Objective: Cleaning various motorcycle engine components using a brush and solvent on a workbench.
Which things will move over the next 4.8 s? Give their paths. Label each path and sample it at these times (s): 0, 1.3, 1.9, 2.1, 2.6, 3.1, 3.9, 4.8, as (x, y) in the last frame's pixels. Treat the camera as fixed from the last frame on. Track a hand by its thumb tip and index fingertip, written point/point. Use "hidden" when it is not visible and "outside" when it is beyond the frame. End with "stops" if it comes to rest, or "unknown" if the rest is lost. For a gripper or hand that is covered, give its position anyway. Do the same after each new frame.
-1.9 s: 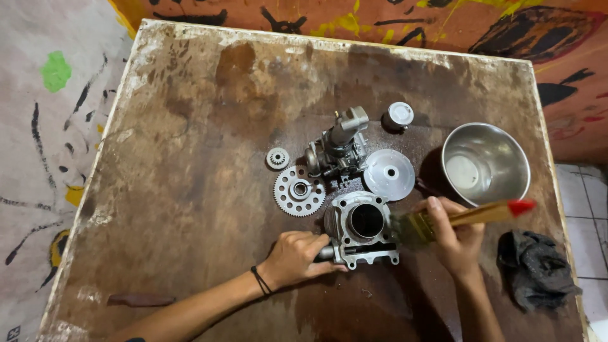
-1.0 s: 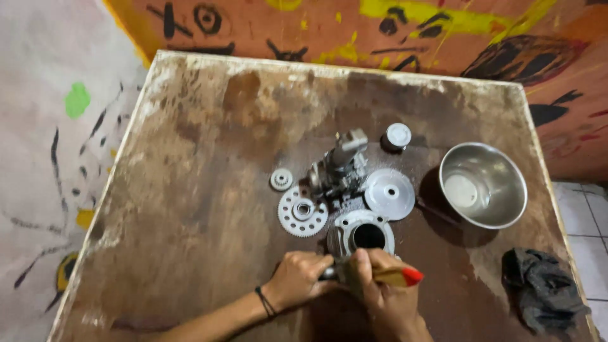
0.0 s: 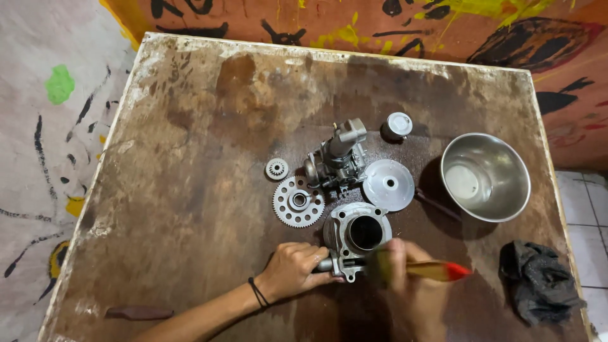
wooden paintbrush with red tip: (416, 269) (410, 273) (436, 271) (421, 282) (449, 268) (446, 267) (452, 268) (432, 225)
right hand: (398, 243)/(388, 247) (391, 252)/(385, 255) (415, 247)/(410, 246) (399, 252)/(390, 254) (430, 248)/(421, 248) (425, 244)/(414, 244) (426, 244)/(416, 247) (413, 208)/(404, 213)

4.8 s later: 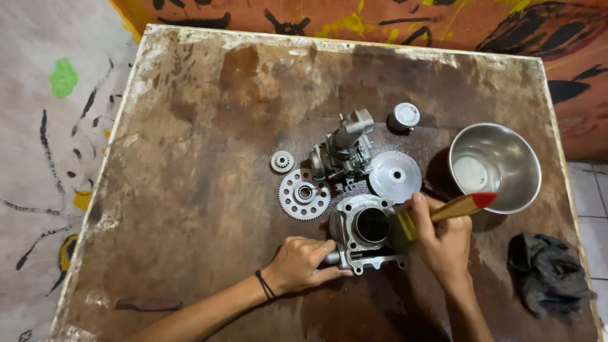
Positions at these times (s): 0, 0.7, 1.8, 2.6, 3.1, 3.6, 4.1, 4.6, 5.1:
wooden paintbrush with red tip: (440, 214) (457, 224) (418, 239) (379, 199) (383, 225) (409, 228) (387, 220) (389, 223) (381, 223)
left hand: (347, 276)/(328, 253) (346, 270)/(328, 245) (344, 271)/(352, 245) (346, 272)/(346, 248) (346, 272)/(330, 248) stops
right hand: (420, 197)/(411, 202) (436, 197)/(418, 198) (394, 214)/(385, 216) (362, 206)/(385, 216) (357, 213)/(363, 214) (376, 214)/(370, 219) (364, 204)/(369, 208) (358, 210)/(367, 218) (358, 219)/(372, 228)

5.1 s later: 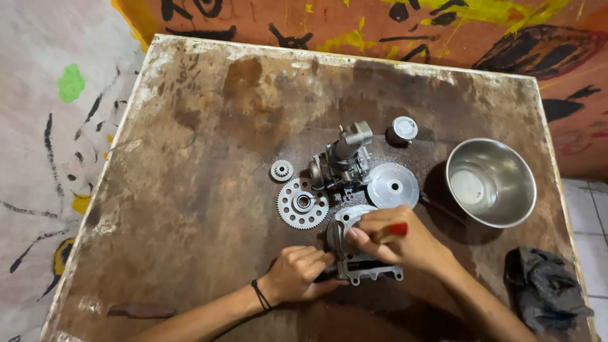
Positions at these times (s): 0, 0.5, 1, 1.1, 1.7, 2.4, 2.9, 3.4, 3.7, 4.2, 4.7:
wooden paintbrush with red tip: (378, 234) (386, 219) (388, 226) (396, 234) (421, 229) (428, 217) (427, 229) (426, 217) (426, 202) (375, 210) (375, 208)
left hand: (342, 285)/(330, 260) (343, 287)/(326, 266) (341, 285)/(322, 267) (340, 286)/(323, 267) (342, 284)/(326, 262) (338, 270)/(316, 264) (343, 287)/(325, 262) (342, 283)/(339, 258) (343, 283)/(337, 255) (342, 284)/(336, 260) (342, 286)/(335, 264)
right hand: (355, 229)/(369, 239) (356, 217)/(365, 226) (358, 243)/(363, 240) (370, 251)/(363, 237) (389, 239)/(390, 232) (398, 232)/(392, 223) (396, 235)/(391, 222) (397, 230)/(395, 215) (391, 218)/(395, 209) (348, 212)/(348, 199) (354, 206)/(357, 195)

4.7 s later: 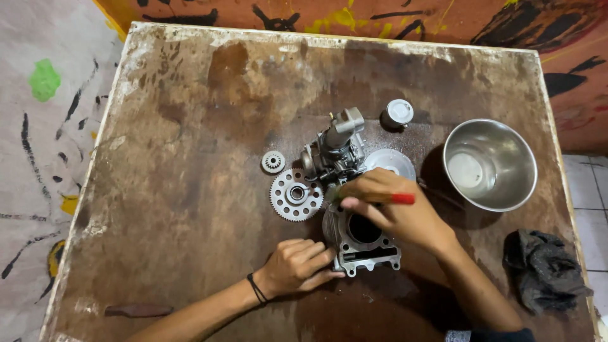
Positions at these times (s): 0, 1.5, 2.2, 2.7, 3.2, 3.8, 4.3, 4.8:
wooden paintbrush with red tip: (371, 198) (397, 209) (387, 192) (395, 189) (403, 187) (398, 189) stops
left hand: (339, 276)/(331, 254) (335, 268)/(327, 245) stops
right hand: (349, 197)/(352, 184) (358, 214)/(355, 199) (362, 197)/(365, 187) (365, 195)/(368, 187) (367, 200)/(370, 194) (370, 190)/(377, 182) (363, 201)/(369, 193) (363, 206)/(371, 199)

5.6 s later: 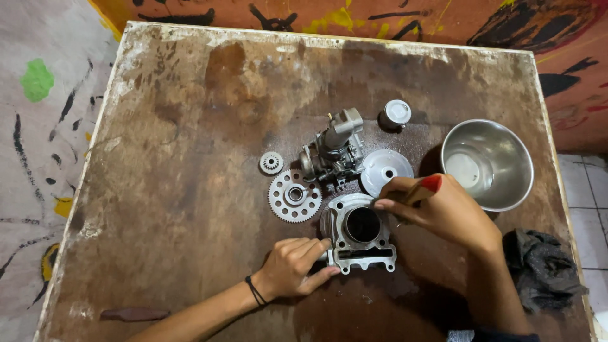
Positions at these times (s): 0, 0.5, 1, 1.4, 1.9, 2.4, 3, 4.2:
wooden paintbrush with red tip: (412, 195) (408, 203) (404, 208) (401, 206) (359, 206) (364, 209) (383, 212) (378, 215)
left hand: (337, 271)/(326, 244) (338, 271)/(327, 244) (338, 271)/(327, 246) (338, 273)/(327, 244) (337, 269)/(326, 246) (336, 268)/(325, 244) (336, 269)/(323, 247) (334, 268)/(315, 254)
right hand: (374, 206)/(386, 199) (375, 218)/(379, 207) (376, 219)/(381, 210) (371, 220)/(377, 211) (341, 217)/(344, 202) (342, 195)/(341, 208) (345, 210)/(347, 197) (347, 224)/(358, 225)

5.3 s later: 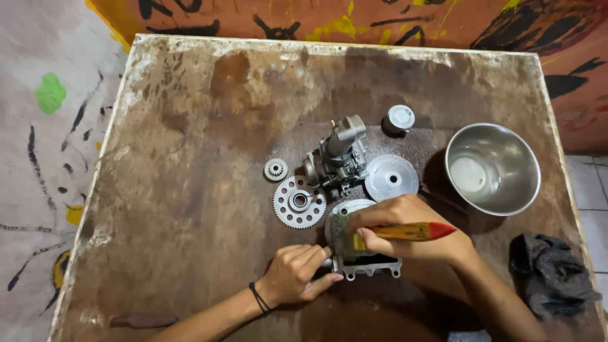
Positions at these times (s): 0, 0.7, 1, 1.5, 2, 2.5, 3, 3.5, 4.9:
wooden paintbrush with red tip: (394, 234) (397, 212) (402, 211) (395, 233) (387, 241) (373, 240) (363, 256) (370, 240) (392, 295)
right hand: (363, 235)/(355, 229) (363, 214)/(358, 210) (367, 219)/(359, 212) (361, 240)/(355, 236) (357, 233)/(364, 232) (345, 242)/(356, 239) (334, 251)/(354, 244) (340, 249)/(355, 245) (369, 284)/(365, 268)

